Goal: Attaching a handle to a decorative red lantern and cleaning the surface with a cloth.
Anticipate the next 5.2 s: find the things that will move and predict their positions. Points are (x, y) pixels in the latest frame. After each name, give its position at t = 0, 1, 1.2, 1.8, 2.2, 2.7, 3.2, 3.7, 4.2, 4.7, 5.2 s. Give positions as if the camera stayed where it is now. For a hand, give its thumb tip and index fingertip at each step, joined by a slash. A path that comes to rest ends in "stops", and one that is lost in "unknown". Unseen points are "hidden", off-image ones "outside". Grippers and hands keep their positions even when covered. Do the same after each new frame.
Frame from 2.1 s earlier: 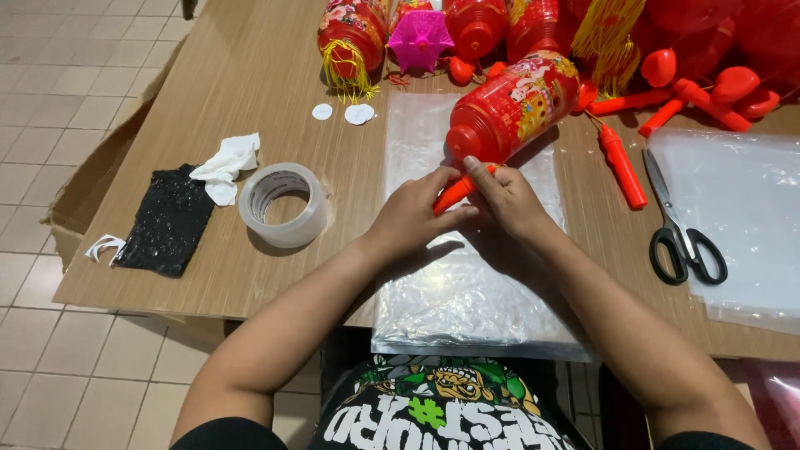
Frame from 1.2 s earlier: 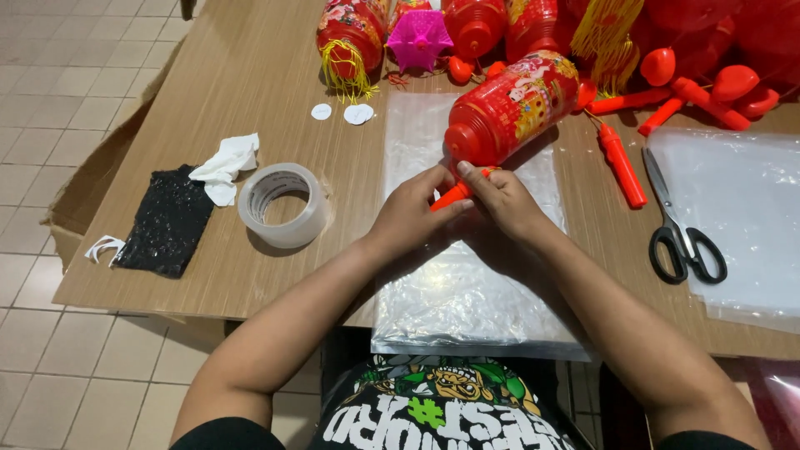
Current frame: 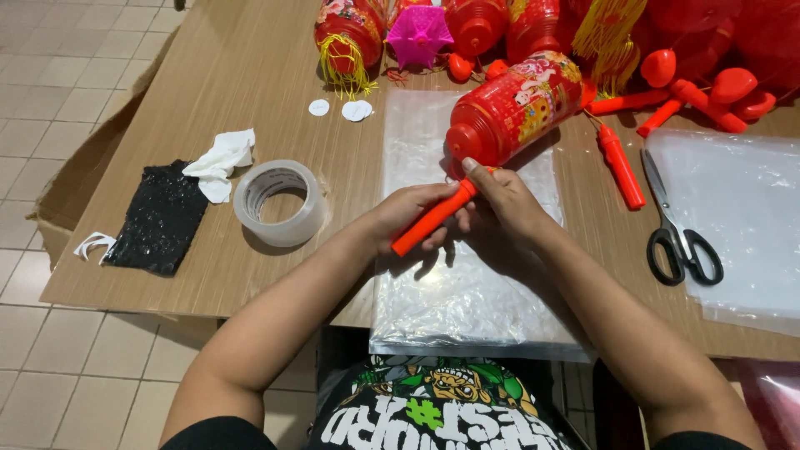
red tubular lantern handle: (431, 220) (411, 176) (415, 174) (463, 168) (480, 158) (478, 160) (491, 155) (538, 151) (499, 185) (695, 107) (661, 121)
small red wired handle cap: (475, 183) (454, 195) (445, 200) (498, 235) stops
blue AA battery: hidden hidden hidden hidden hidden hidden (433, 181) (438, 165) (475, 188) (675, 100) (641, 132)
blue AA battery: hidden (420, 130) (417, 130) (424, 150) (428, 161) (409, 183) (423, 199) (431, 194) (440, 188) hidden hidden
left hand: (459, 182)/(468, 199) (420, 138)/(424, 129) (419, 141)/(421, 126) (415, 137)/(431, 137) (418, 148)/(432, 151) (408, 153)/(423, 161) (431, 160)/(439, 173) (432, 149)/(423, 161) (468, 190)/(456, 181) (443, 174)/(450, 177) (447, 174)/(450, 175)
right hand: (462, 159)/(471, 213) (449, 204)/(485, 232) (452, 205)/(484, 231) (466, 183)/(463, 159) (484, 163)/(485, 143) (484, 162)/(484, 147) (490, 150)/(491, 139) (531, 125)/(527, 125) (473, 208)/(466, 182) (655, 105)/(670, 101) (640, 136)/(640, 121)

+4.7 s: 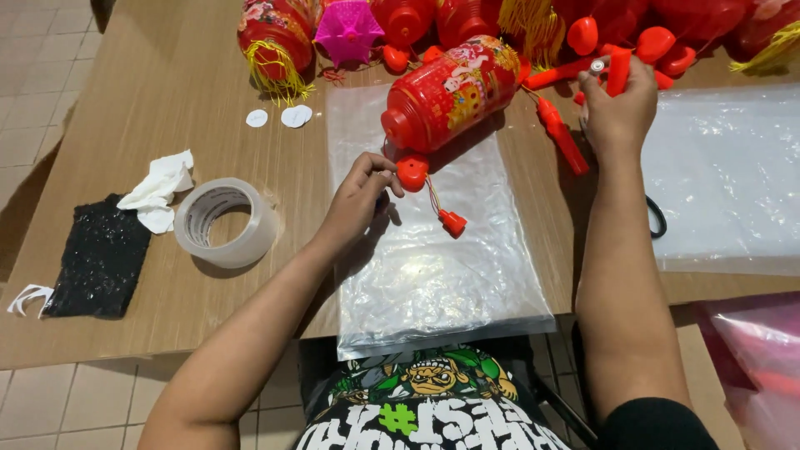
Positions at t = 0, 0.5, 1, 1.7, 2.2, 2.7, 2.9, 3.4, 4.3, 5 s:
red tubular lantern handle: (618, 72) (593, 90) (604, 86) (464, 158) stops
blue AA battery: (596, 69) (575, 103) (577, 101) (571, 106) stops
blue AA battery: hidden hidden hidden (360, 169) (371, 173) (408, 208) (424, 226) (491, 186) (588, 116) (580, 110)
left hand: (386, 174)/(394, 175) (389, 173)/(393, 173) (389, 168)/(391, 172) (369, 164)/(375, 152) (390, 174)/(377, 150) (433, 218)/(430, 200) (445, 237)/(441, 220) (445, 234)/(437, 200) (425, 214)/(429, 203) (421, 208)/(425, 194)
right hand: (582, 75)/(594, 70) (576, 106)/(574, 92) (572, 93)/(594, 85) (457, 159)/(448, 141) (472, 168)/(463, 120) (471, 223)/(461, 212) (438, 244)/(435, 249) (501, 188)/(472, 191) (580, 114)/(591, 111) (574, 118)/(603, 99)

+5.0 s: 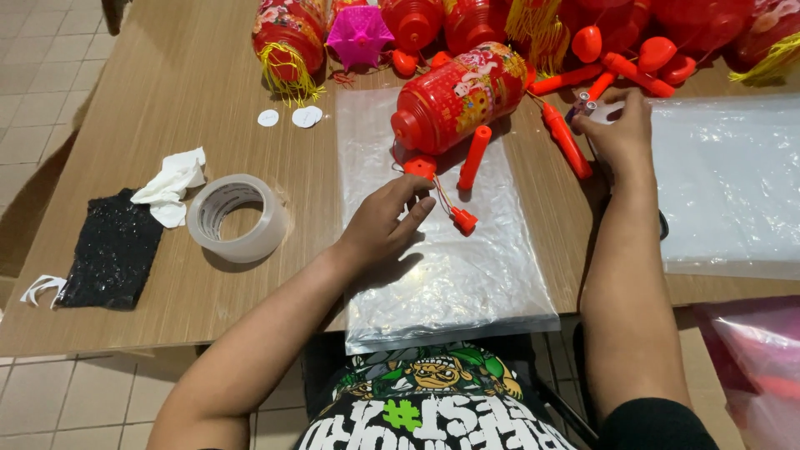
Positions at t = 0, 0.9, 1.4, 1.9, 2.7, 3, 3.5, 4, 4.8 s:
red tubular lantern handle: (474, 159) (475, 144) (458, 152) (451, 156) (447, 161) (448, 158) (445, 156) stops
small red wired handle cap: (464, 221) (438, 203) (400, 157) (396, 162) (396, 164) (394, 164) (392, 162) (391, 159) (386, 155)
left hand: (432, 202)/(435, 190) (440, 213)/(447, 201) (399, 163)/(402, 148) (400, 163)/(406, 154) (401, 165)/(406, 153) (394, 156)/(401, 163) (382, 148)/(390, 160) (386, 149)/(395, 158) (393, 157)/(394, 144)
right hand: (579, 122)/(606, 103) (480, 143)/(486, 129) (472, 166)/(470, 140) (472, 173)/(466, 146) (472, 154)/(463, 152) (467, 170)/(464, 146) (462, 167)/(470, 147) (461, 164)/(466, 142) (462, 162)/(461, 140)

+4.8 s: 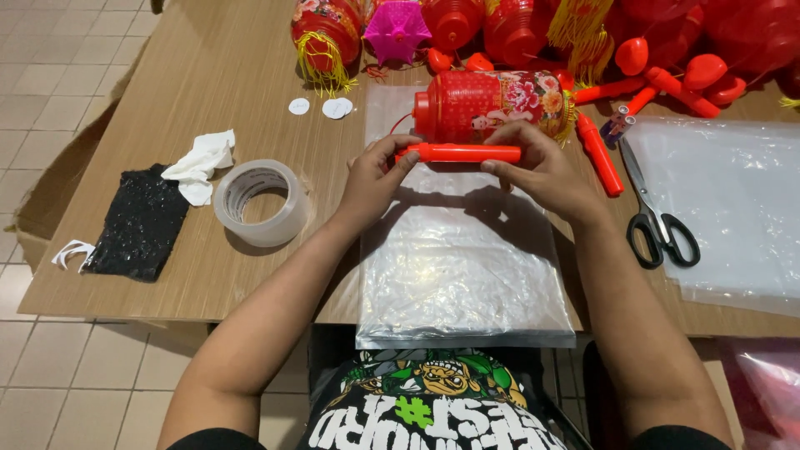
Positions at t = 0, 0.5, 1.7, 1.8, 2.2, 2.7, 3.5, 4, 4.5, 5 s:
red floral cylindrical lantern: (494, 108) (494, 108) (494, 108) (494, 108) (494, 108) (482, 110) (489, 142) (483, 125) (497, 123) (500, 125)
red tubular lantern handle: (470, 153) (470, 154) (473, 158) (471, 159) (474, 159) (479, 151) (475, 156) (428, 155) (463, 187) (445, 178)
crumpled white cloth: (200, 164) (200, 164) (200, 164) (200, 164) (200, 164) (200, 164) (206, 162) (180, 98) (451, 155) (408, 171)
left hand: (418, 156)/(421, 142) (419, 155)/(423, 139) (421, 159)/(426, 142) (419, 158)/(424, 142) (423, 162)/(427, 141) (425, 167)/(426, 149) (173, 173)/(208, 142) (175, 111)/(180, 117) (458, 183)/(446, 167) (440, 156)/(413, 168)
right hand: (488, 166)/(489, 143) (488, 162)/(490, 149) (489, 157)/(482, 171) (488, 160)/(482, 159) (487, 158)/(480, 161) (481, 154)/(477, 148) (478, 164)/(486, 147) (449, 185)/(445, 153) (450, 198)/(461, 177) (445, 194)/(466, 173)

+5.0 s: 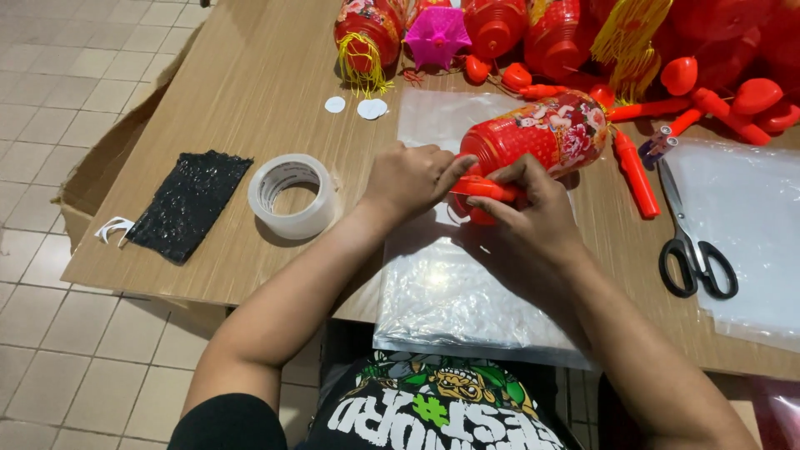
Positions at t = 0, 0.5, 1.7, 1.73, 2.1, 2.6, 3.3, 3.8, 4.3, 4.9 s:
red floral cylindrical lantern: (536, 138) (533, 133) (531, 125) (531, 124) (530, 120) (527, 122) (523, 121) (522, 121) (537, 123) (532, 124)
red tubular lantern handle: (475, 186) (467, 182) (482, 192) (482, 191) (488, 187) (484, 173) (447, 186) (445, 182) (459, 159) (470, 173)
crumpled white cloth: (439, 176) (419, 158) hidden hidden (481, 164) (436, 162) (426, 157) (423, 151) (473, 146) (454, 161)
left hand: (472, 164)/(444, 174) (443, 132)/(423, 174) (478, 177)/(461, 180) (479, 178)/(465, 180) (484, 181)/(481, 171) (450, 143)/(438, 177) (398, 126)/(414, 155) (405, 118)/(409, 157) (469, 174)/(480, 155) (457, 163)/(454, 160)
right hand: (474, 202)/(497, 183) (480, 195)/(491, 167) (485, 173)/(487, 198) (485, 172)/(486, 199) (484, 169)/(478, 185) (499, 178)/(500, 160) (480, 192)/(473, 187) (481, 183)/(475, 179) (519, 160)/(497, 165) (512, 163)/(491, 166)

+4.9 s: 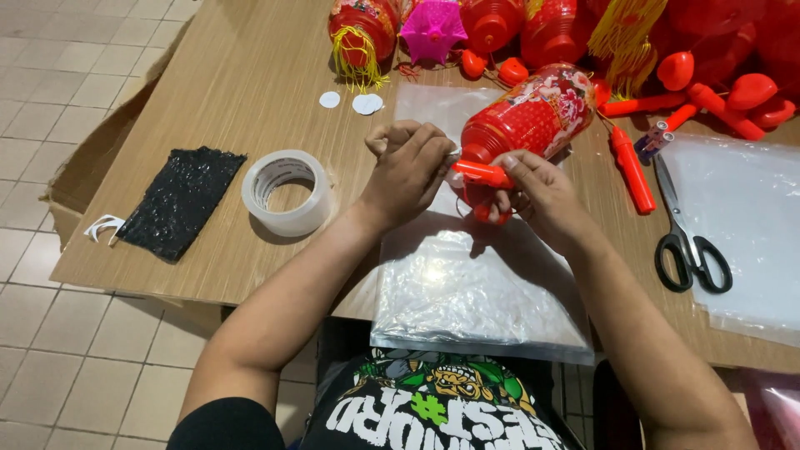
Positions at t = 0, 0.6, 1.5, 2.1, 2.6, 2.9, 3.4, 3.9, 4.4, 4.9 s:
red floral cylindrical lantern: (530, 119) (529, 116) (524, 108) (519, 110) stops
red tubular lantern handle: (468, 169) (478, 171) (478, 159) (488, 172) (480, 174) (476, 170) (462, 161) (468, 166) (474, 166) (471, 172)
small red wired handle cap: (505, 177) (510, 177) (528, 168) (519, 180) (510, 183) (513, 180) (509, 185) (509, 184) (515, 181) (508, 184)
crumpled white cloth: (451, 156) (464, 163) (429, 144) (473, 171) (460, 168) (455, 164) (464, 180) (462, 183) (449, 169) (446, 171)
left hand: (454, 158)/(451, 155) (463, 174)/(459, 178) (439, 147)/(434, 139) (472, 176)/(479, 170) (463, 171)/(465, 162) (457, 167)/(457, 154) (466, 173)/(462, 169) (468, 182)/(456, 172) (467, 170)/(462, 144) (462, 172)/(456, 159)
right hand: (510, 158)/(488, 161) (515, 155)/(493, 161) (534, 147)/(515, 155) (522, 154)/(499, 171) (516, 161)/(491, 175) (520, 158)/(495, 172) (513, 161)/(491, 173) (513, 161)/(489, 177) (519, 157)/(495, 168) (511, 160)/(488, 169)

